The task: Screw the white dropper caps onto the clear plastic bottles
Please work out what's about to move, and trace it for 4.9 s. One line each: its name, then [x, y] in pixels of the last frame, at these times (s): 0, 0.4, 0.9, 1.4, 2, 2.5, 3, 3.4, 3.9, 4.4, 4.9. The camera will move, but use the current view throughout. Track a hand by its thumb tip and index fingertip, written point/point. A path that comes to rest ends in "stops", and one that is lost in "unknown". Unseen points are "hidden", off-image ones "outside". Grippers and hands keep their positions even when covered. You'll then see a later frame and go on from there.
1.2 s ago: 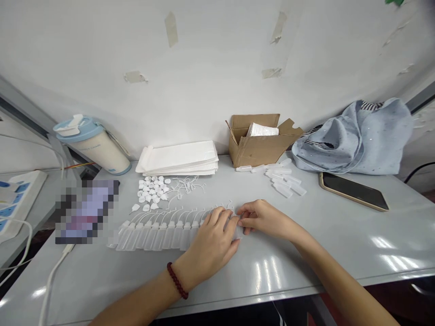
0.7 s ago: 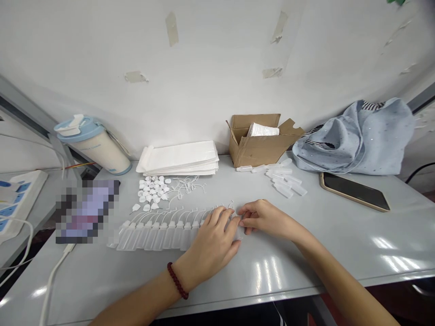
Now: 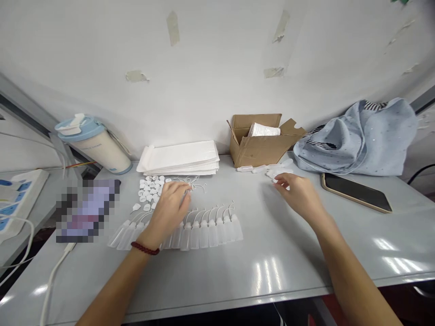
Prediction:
clear plastic bottle: [281, 185] [285, 189] [268, 191] [237, 208] [231, 217] [231, 216] [231, 220] [229, 222] [228, 220] [228, 219] [231, 222]
white dropper cap: hidden hidden [190, 185] [219, 206] [222, 211] [222, 210] [222, 216] [222, 219] [222, 216] [223, 215] [227, 213]
left hand: [190, 193]/[195, 190] [190, 194]/[198, 190] [191, 195]/[198, 189] [218, 208]/[217, 204] [220, 212]/[222, 211] [221, 211]/[220, 210] [222, 210]/[223, 218] [222, 210]/[224, 221] [224, 217]/[226, 215] stops
right hand: [277, 184]/[273, 182] [283, 191]/[283, 187] [266, 192]/[264, 189] [236, 211]/[231, 205] [230, 223]/[225, 214] [230, 221]/[224, 214] [230, 226]/[222, 218] [230, 228]/[219, 215] [228, 225]/[222, 212] [226, 226]/[221, 214] [230, 226]/[224, 210]

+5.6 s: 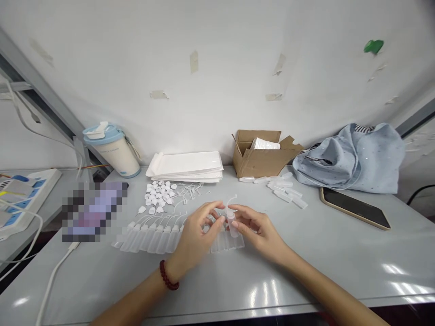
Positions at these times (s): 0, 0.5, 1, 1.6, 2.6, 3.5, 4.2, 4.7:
clear plastic bottle: [233, 226] [240, 225] [251, 230] [249, 234] stops
white dropper cap: [230, 214] [239, 210] hidden hidden hidden [243, 223] [243, 223] hidden
clear plastic bottle: hidden hidden hidden hidden hidden hidden [277, 201] [237, 223]
white dropper cap: hidden hidden hidden hidden hidden hidden [203, 201] [228, 217]
left hand: [223, 217]/[225, 206] [238, 229]/[242, 211] [249, 235]/[255, 219] [245, 243]/[251, 232] [246, 244]/[250, 231] [186, 200]/[188, 203] [205, 200]/[210, 201] [224, 212]/[228, 212]
right hand: [234, 222]/[226, 208] [239, 213]/[234, 206] [250, 228]/[247, 226] [248, 238]/[241, 223] [249, 247]/[236, 215] [255, 196]/[252, 186] [277, 203]/[276, 200] [238, 229]/[233, 217]

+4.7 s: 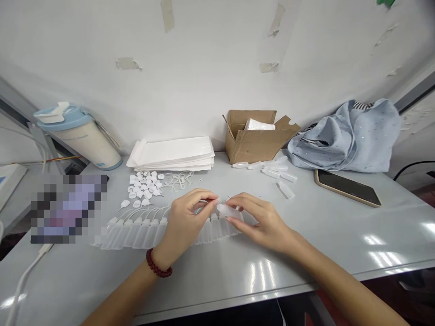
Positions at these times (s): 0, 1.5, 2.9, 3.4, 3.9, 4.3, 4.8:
clear plastic bottle: [229, 212] [238, 205] [246, 221] [251, 222] stops
white dropper cap: [219, 206] [233, 198] [244, 207] hidden hidden hidden hidden
left hand: [215, 201]/[219, 201] [225, 223]/[241, 212] [245, 226]/[250, 208] [254, 232]/[253, 213] [250, 228]/[248, 213] stops
right hand: [231, 219]/[224, 207] [237, 205]/[229, 189] [246, 213]/[242, 212] [255, 213]/[253, 219] stops

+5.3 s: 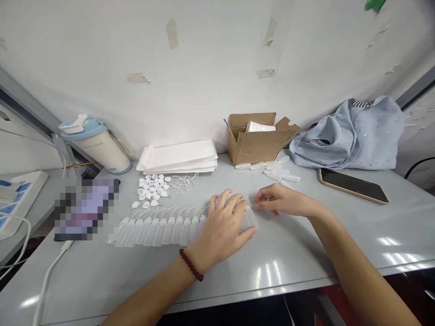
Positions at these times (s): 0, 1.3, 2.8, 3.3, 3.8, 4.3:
clear plastic bottle: hidden [279, 185] [254, 184] [236, 209] stops
white dropper cap: hidden [186, 188] [193, 180] [228, 202] stops
left hand: [253, 226]/[248, 205] [186, 191]/[190, 190] [196, 183]/[194, 182] [227, 200]/[223, 199] [230, 202]/[228, 200] [233, 205]/[227, 197]
right hand: [258, 206]/[257, 210] [279, 194]/[281, 195] [254, 190]/[252, 189] [236, 214]/[233, 211] [236, 217]/[232, 212] [235, 216]/[230, 197]

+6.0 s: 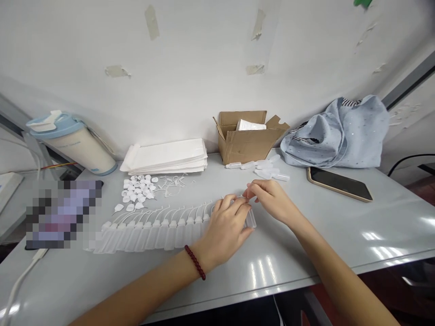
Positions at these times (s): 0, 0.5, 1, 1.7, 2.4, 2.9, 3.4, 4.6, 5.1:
clear plastic bottle: hidden hidden hidden hidden [261, 173] [262, 173] [261, 174] [221, 215] [223, 212]
white dropper cap: hidden hidden hidden hidden hidden [167, 191] [192, 197] [215, 208] [218, 204]
left hand: [252, 229]/[253, 210] [250, 228]/[249, 212] [248, 228]/[249, 212] [174, 180]/[175, 181] [162, 191]/[171, 194] [166, 192]/[171, 195] [190, 199]/[193, 200] [206, 221]/[221, 209] [206, 224]/[222, 210]
right hand: [249, 186]/[246, 200] [245, 187]/[243, 200] [244, 189]/[242, 201] [258, 171]/[256, 179] [264, 171]/[260, 173] [261, 176]/[259, 174] [261, 177]/[258, 171] [223, 221]/[214, 208] [223, 219]/[220, 208]

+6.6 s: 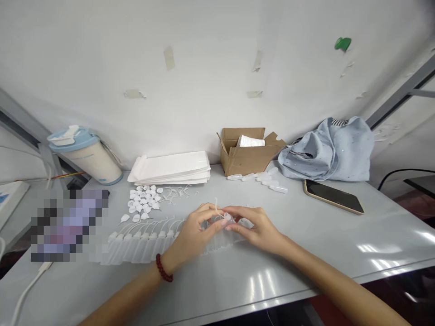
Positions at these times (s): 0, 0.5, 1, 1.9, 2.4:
clear plastic bottle: [230, 220] [251, 209] [259, 221] [256, 228] [257, 227]
left hand: [224, 217]/[231, 220] [253, 217]/[255, 198] [262, 228]/[262, 213] [256, 235]/[258, 224] [254, 235]/[255, 216]
right hand: [228, 225]/[221, 212] [246, 204]/[244, 198] [259, 214]/[254, 205] [265, 192]/[257, 192] [264, 192]/[258, 189]

